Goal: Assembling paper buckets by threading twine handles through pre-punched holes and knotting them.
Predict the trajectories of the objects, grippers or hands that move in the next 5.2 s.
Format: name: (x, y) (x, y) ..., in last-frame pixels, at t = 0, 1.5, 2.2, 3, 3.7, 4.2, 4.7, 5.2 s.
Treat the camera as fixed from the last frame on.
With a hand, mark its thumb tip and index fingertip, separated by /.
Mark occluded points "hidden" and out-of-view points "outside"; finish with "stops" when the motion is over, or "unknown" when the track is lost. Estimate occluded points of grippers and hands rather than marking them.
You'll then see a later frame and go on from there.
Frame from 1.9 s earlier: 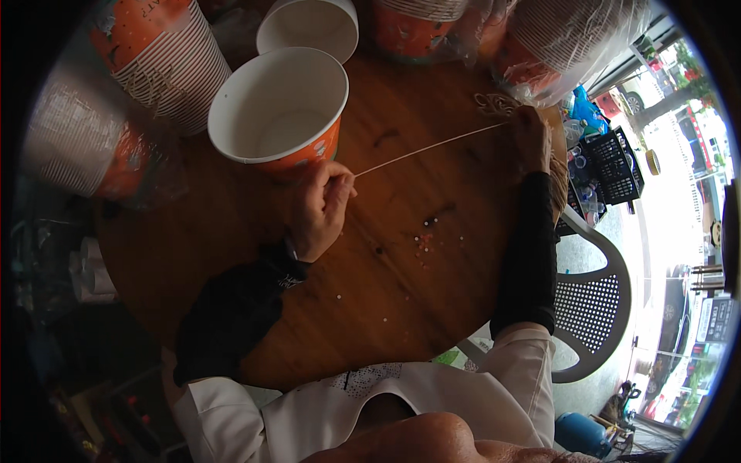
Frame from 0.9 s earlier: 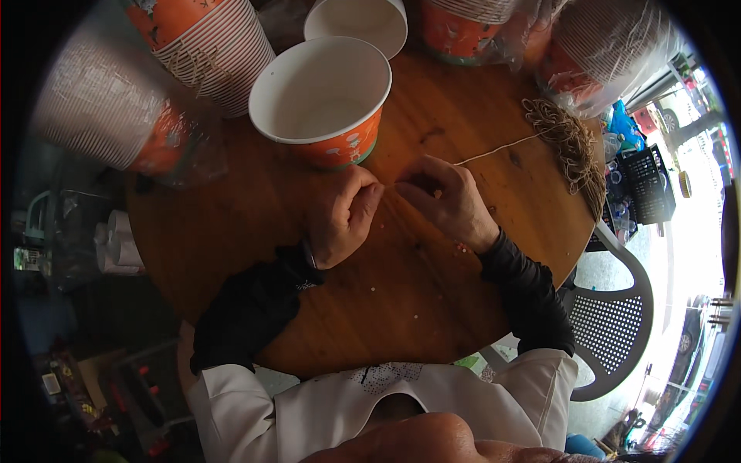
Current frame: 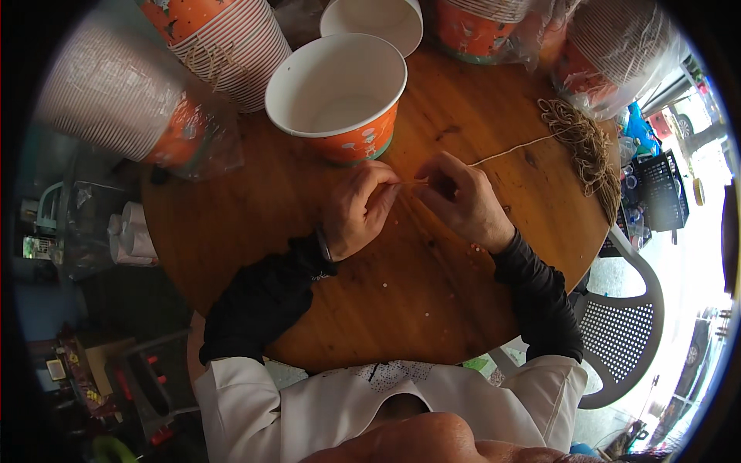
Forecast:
orange Halloween paper bucket: (338, 96) (379, 90) (366, 99) (359, 118) (388, 124) (409, 130) (407, 105) (378, 71)
piece of tan twine: (477, 163) (520, 151) (516, 157) (488, 161) (416, 206) (411, 180) (414, 220) (440, 185)
left hand: (396, 186)/(395, 177) (317, 138)/(317, 125) (344, 150)/(339, 141) (328, 161)/(335, 131) (341, 144)/(374, 125) (352, 155)/(380, 134) (367, 163)/(386, 150) (374, 91)/(356, 80)
right hand: (421, 189)/(429, 182) (461, 144)/(458, 145) (460, 159)/(461, 155) (430, 174)/(429, 166) (367, 271)/(350, 265) (385, 258)/(380, 252) (418, 201)/(414, 192) (396, 213)/(395, 208)

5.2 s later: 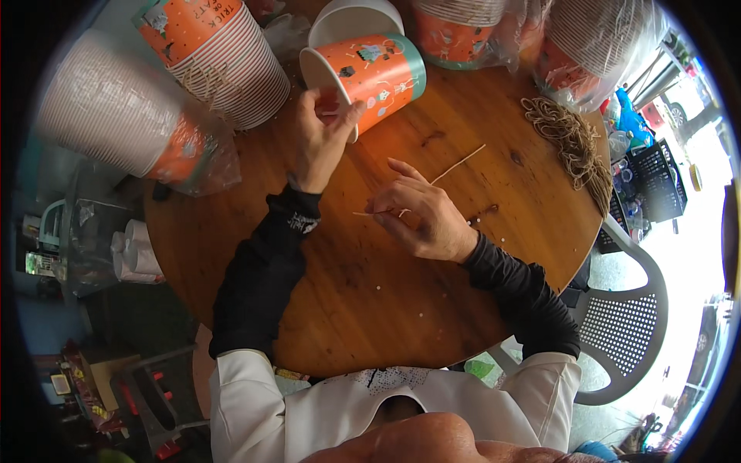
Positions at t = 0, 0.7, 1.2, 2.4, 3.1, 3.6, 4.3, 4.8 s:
orange Halloween paper bucket: (365, 83) (404, 105) (408, 103) (401, 108) (397, 104) (381, 102) (381, 102) (359, 89)
piece of tan twine: (426, 188) (437, 178) (445, 173) (407, 214) (406, 214) (409, 211) stops
left hand: (361, 103)/(344, 94) (400, 165)/(403, 157) (403, 162)/(407, 152) (408, 170)/(409, 161) (405, 171)/(406, 146) (371, 150)/(378, 162) (398, 166)/(394, 167) (348, 100)/(327, 79)
right hand: (386, 216)/(384, 211) (395, 222)/(392, 219) (402, 215)/(399, 211) (420, 170)/(425, 162) (419, 171)/(422, 163) (423, 171)/(427, 161) (416, 177)/(423, 165) (430, 129)/(429, 127)

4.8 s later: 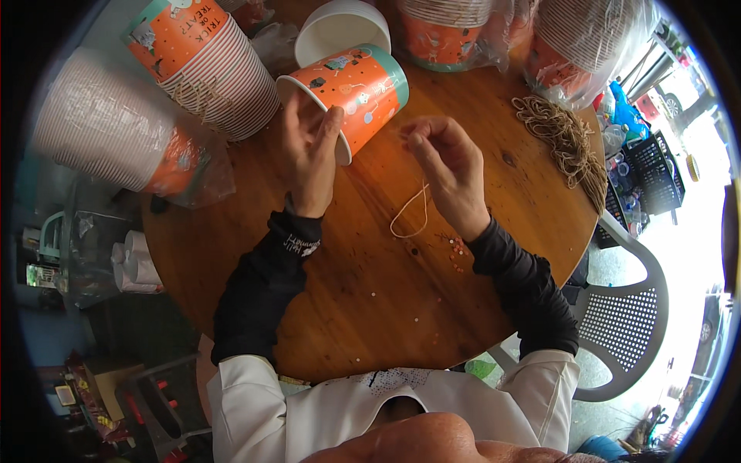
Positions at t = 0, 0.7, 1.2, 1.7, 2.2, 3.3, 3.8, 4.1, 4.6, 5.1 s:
orange Halloween paper bucket: (345, 98) (368, 109) (367, 109) (365, 109) (365, 109) (364, 111) (361, 97) stops
left hand: (334, 110)/(313, 89) (386, 167)/(380, 132) (391, 170)/(383, 133) (391, 172)/(382, 132) (393, 172)/(382, 132) (387, 172)/(376, 143) (352, 160)/(365, 169) (366, 157)/(366, 170) (375, 159)/(370, 157) (359, 145)/(347, 130)
right hand: (416, 136)/(415, 134) (399, 151)/(403, 144) (398, 153)/(402, 145) (400, 150)/(404, 143) (399, 153)/(403, 145) (405, 146)/(409, 143) (395, 160)/(390, 159) (391, 162)/(387, 160) (391, 167)/(390, 158) (396, 156)/(397, 157)

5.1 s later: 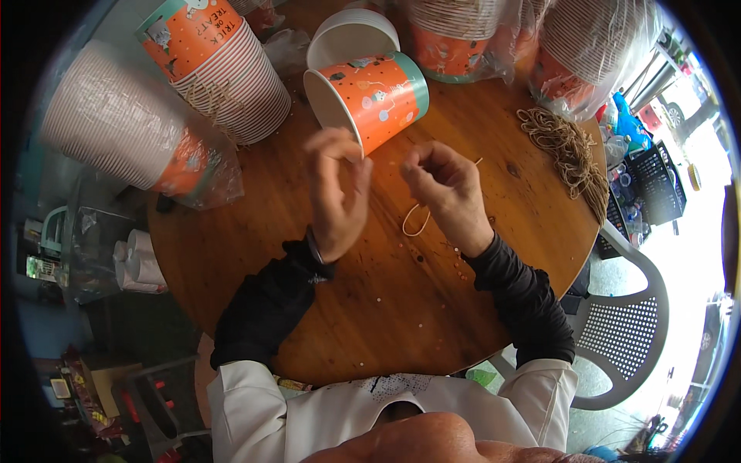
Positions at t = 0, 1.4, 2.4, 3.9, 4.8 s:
orange Halloween paper bucket: (366, 100) (373, 124) (370, 125) (331, 126) (383, 121)
piece of tan twine: (409, 219) (410, 216) (409, 217) (408, 217) (416, 196)
left hand: (371, 154)/(360, 139) (396, 196)/(382, 157) (398, 198)/(387, 161) (372, 153)/(376, 141) (392, 161)/(397, 164)
right hand: (406, 165)/(407, 167) (405, 172)/(411, 162) (404, 173)/(408, 165) (392, 185)/(394, 160) (434, 155)/(435, 141)

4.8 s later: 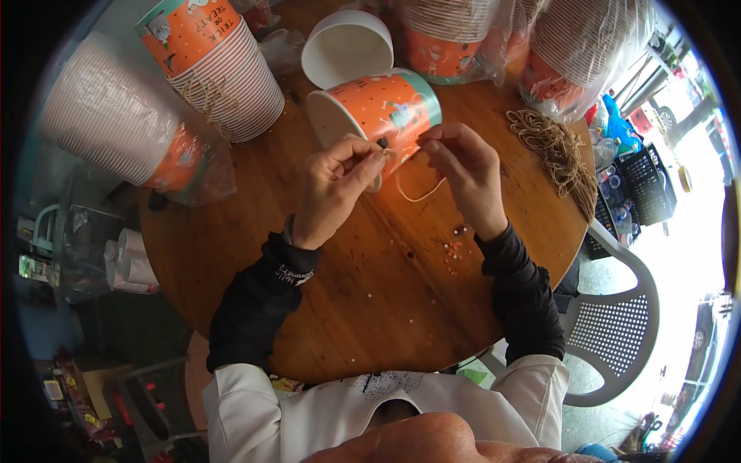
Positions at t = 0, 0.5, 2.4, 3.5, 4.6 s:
orange Halloween paper bucket: (374, 118) (399, 118) (410, 122) (409, 122) (412, 136)
piece of tan twine: (405, 192) (394, 189) (402, 173) (410, 190) (395, 123)
left hand: (382, 157)/(387, 160) (390, 164)/(394, 164) (382, 165)/(385, 160) (383, 166)/(393, 163) (393, 141)/(393, 124)
right hand: (423, 152)/(424, 138) (407, 165)/(412, 152) (406, 173)/(409, 163) (411, 166)/(418, 155) (403, 130)/(402, 101)

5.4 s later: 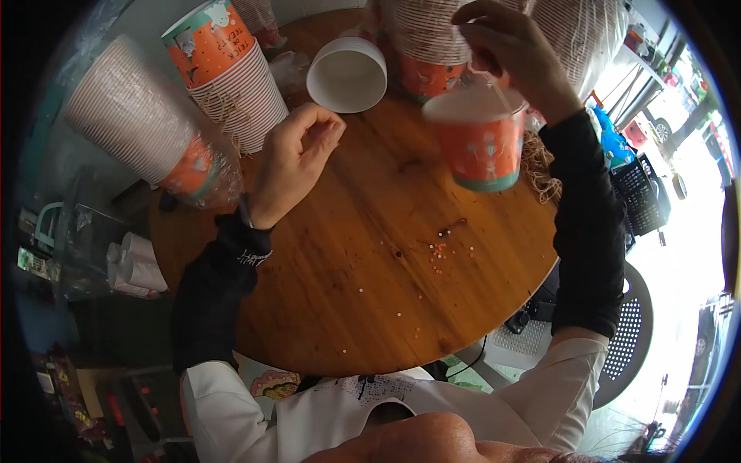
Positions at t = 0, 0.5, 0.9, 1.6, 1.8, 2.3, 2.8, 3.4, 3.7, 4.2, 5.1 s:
orange Halloween paper bucket: (477, 137) (448, 138) (366, 143) (342, 158) (342, 158) (342, 158) (342, 158) (342, 158) (324, 160) (329, 160) (328, 165)
piece of tan twine: (498, 88) (480, 67) (503, 42) (354, 132) (356, 150) (359, 156) (368, 178) (373, 193) (368, 180) (363, 189) (356, 203)
left hand: (346, 129)/(341, 128) (410, 102)/(425, 85) (329, 115)/(338, 96) (356, 148)/(368, 164) (358, 152)/(363, 166) (357, 161)/(354, 157) (365, 172)/(361, 168) (319, 211)/(332, 176) (346, 191)/(355, 168) (349, 193)/(361, 170) (347, 194)/(352, 191)
right hand: (464, 26)/(458, 27) outside (670, 65)/(665, 52) (383, 144)/(380, 138) (369, 156)/(366, 147) (370, 167)/(371, 155) (378, 182)/(379, 175) (377, 194)/(377, 192) (379, 183)/(376, 181) unknown

